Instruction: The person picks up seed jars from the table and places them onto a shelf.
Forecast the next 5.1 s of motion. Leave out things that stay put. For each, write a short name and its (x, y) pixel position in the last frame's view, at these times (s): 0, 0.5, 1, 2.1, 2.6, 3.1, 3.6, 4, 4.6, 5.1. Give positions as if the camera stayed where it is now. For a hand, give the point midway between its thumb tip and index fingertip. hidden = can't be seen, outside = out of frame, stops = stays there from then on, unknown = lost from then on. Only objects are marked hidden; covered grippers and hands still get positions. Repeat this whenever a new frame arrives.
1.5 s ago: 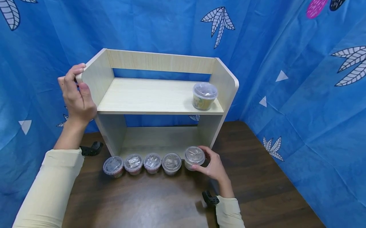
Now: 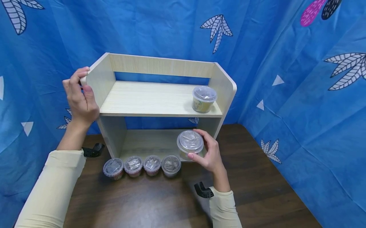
clear lidded plastic jar of pale seeds: (189, 144) (190, 142) (191, 139) (191, 129) (189, 126) (189, 120) (186, 115) (182, 112) (176, 108) (173, 105)
right hand: (191, 141) (191, 139) (192, 136) (192, 125) (191, 122) (190, 115) (187, 111) (184, 107) (178, 104) (175, 102)

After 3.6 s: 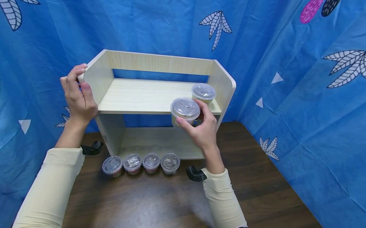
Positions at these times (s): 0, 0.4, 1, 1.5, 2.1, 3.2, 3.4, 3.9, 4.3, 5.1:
clear lidded plastic jar of pale seeds: (185, 113) (180, 109) (175, 106) (172, 102) (170, 99) (168, 96) stops
right hand: (186, 108) (182, 105) (176, 102) (174, 99) (173, 96) (171, 92) (170, 91) (170, 91) (171, 91) (178, 101)

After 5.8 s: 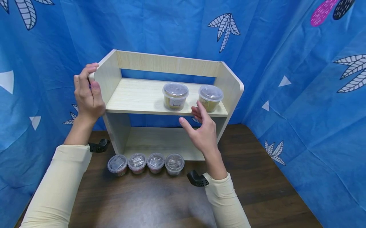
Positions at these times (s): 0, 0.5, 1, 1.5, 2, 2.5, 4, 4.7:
right hand: (189, 109) (191, 114) (191, 125) (193, 129) (193, 133) (191, 136) (187, 143) (184, 148)

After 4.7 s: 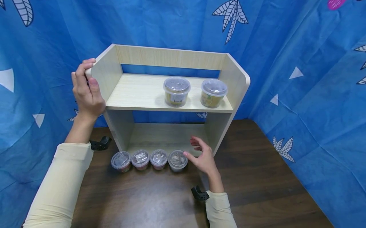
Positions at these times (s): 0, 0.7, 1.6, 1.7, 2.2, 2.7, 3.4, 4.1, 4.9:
right hand: (187, 146) (182, 152) (178, 160) (178, 160) (178, 161) (178, 161) (179, 159) (180, 157) (181, 156)

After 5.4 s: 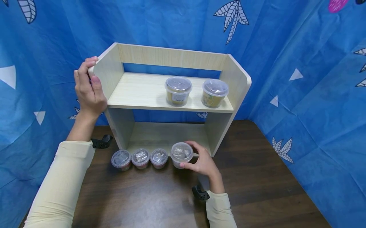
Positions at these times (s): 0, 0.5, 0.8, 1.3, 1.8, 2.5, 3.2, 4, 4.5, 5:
clear lidded plastic jar of brown seeds: (181, 155) (182, 155) (183, 154) (180, 157) (177, 157) (171, 148) (165, 140) (158, 127) (155, 115) (146, 109)
right hand: (181, 154) (182, 154) (182, 154) (179, 156) (176, 156) (172, 145) (165, 137) (159, 124) (155, 111) (147, 107)

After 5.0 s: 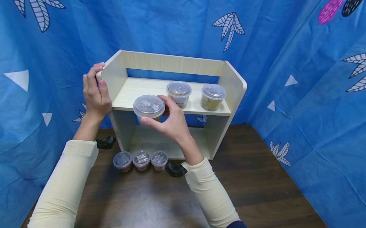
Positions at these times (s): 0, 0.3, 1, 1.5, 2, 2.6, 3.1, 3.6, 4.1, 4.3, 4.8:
clear lidded plastic jar of brown seeds: (149, 110) (147, 108) (142, 103) (141, 100) (141, 97) (140, 93) stops
right hand: (149, 108) (147, 105) (143, 99) (141, 96) (142, 92) (142, 89) (142, 87) (142, 87) (143, 88) (144, 91) (151, 103)

